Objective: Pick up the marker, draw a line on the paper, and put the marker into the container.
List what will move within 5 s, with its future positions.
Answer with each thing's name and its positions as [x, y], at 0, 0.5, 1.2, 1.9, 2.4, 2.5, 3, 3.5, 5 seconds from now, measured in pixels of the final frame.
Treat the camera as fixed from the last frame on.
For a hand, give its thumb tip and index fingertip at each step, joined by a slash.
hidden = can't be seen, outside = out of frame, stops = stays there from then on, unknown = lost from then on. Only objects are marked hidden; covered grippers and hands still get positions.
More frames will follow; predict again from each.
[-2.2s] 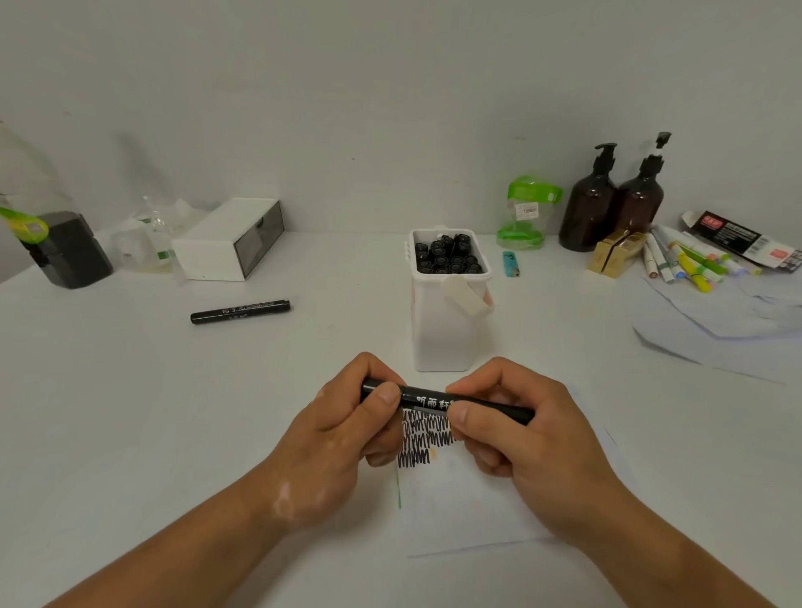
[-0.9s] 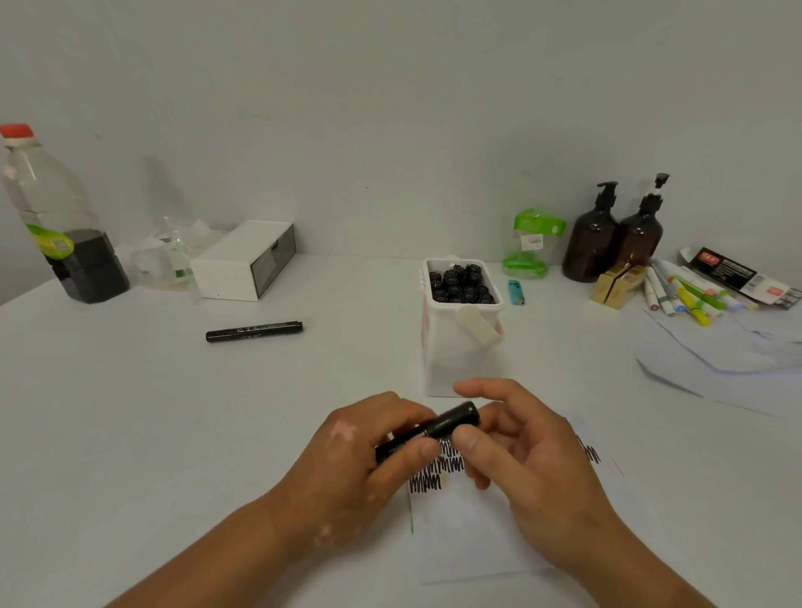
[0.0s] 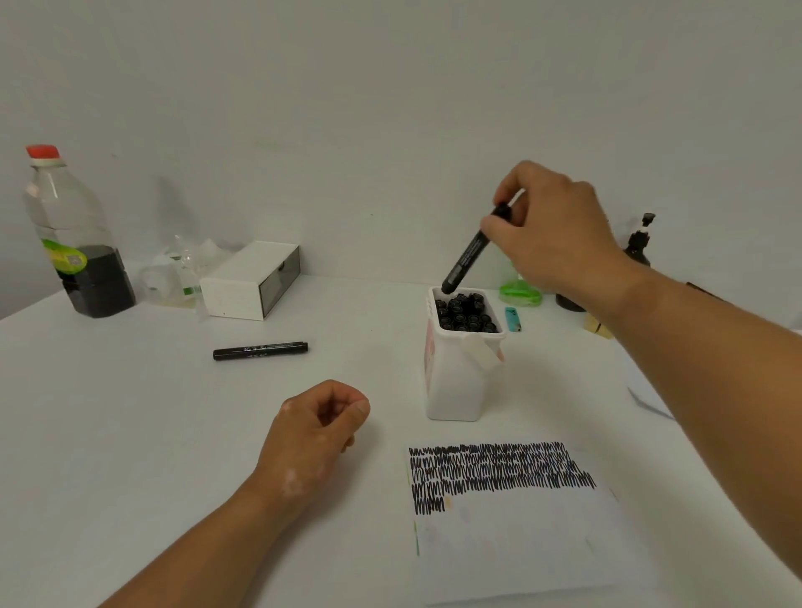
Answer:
black permanent marker: [476, 248] [443, 290] [446, 302] hidden hidden hidden hidden hidden hidden
black permanent marker: [261, 351] [261, 351] [261, 351] [261, 351] [261, 351] [261, 351] [262, 355] [332, 378] [543, 417]
left hand: [364, 405]/[366, 410] [366, 404]/[369, 411] [365, 406]/[369, 415] [368, 409]/[368, 419] [340, 395]/[344, 396] [307, 370]/[312, 361] [243, 353]/[246, 351] [311, 392]/[316, 387] [471, 541]/[452, 454]
right hand: [488, 213]/[495, 206] [447, 262]/[443, 266] [454, 277]/[451, 287] [513, 368]/[497, 377] [469, 467]/[468, 476] [468, 468]/[470, 476] [462, 466]/[473, 475] [465, 461]/[472, 463] [514, 419]/[498, 418]

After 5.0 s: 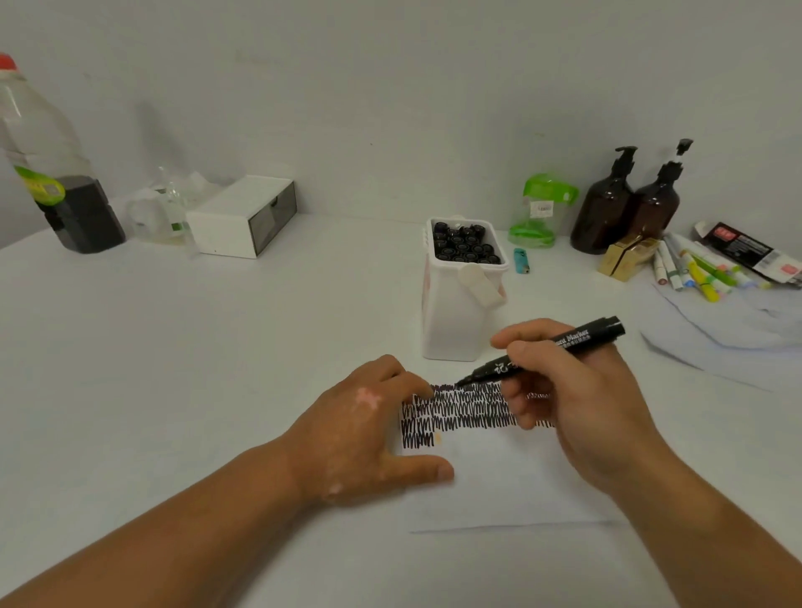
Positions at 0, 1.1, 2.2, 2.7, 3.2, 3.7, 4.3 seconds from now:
black permanent marker: [541, 351] [496, 410] [550, 377] [540, 370] [480, 391] [476, 387] [438, 378]
black marker cap: hidden [399, 387] [383, 368] [433, 382] [418, 380] [408, 372] [410, 321]
left hand: [457, 474]/[443, 391] [454, 490]/[446, 402] [370, 385]/[399, 361] [435, 411]/[432, 377] [430, 376]/[423, 389] [420, 359]/[407, 387] [430, 360]/[434, 349]
right hand: [509, 353]/[492, 352] [453, 423]/[456, 420] [501, 382]/[512, 385] [527, 367]/[525, 375] [475, 411]/[477, 378] [463, 406]/[464, 380] [471, 410]/[457, 389]

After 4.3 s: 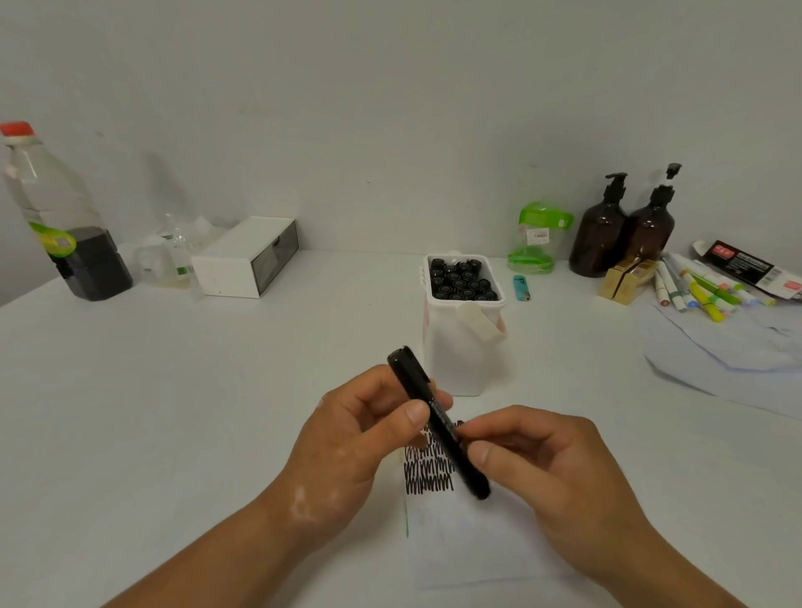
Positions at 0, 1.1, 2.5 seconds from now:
black permanent marker: [439, 424] [517, 203] [477, 251]
black marker cap: [406, 370] [552, 157] hidden
left hand: [429, 406]/[434, 391] [400, 413]/[409, 412] [402, 414]/[409, 419]
right hand: [474, 455]/[459, 434] [531, 156]/[534, 158] [479, 252]/[475, 241]

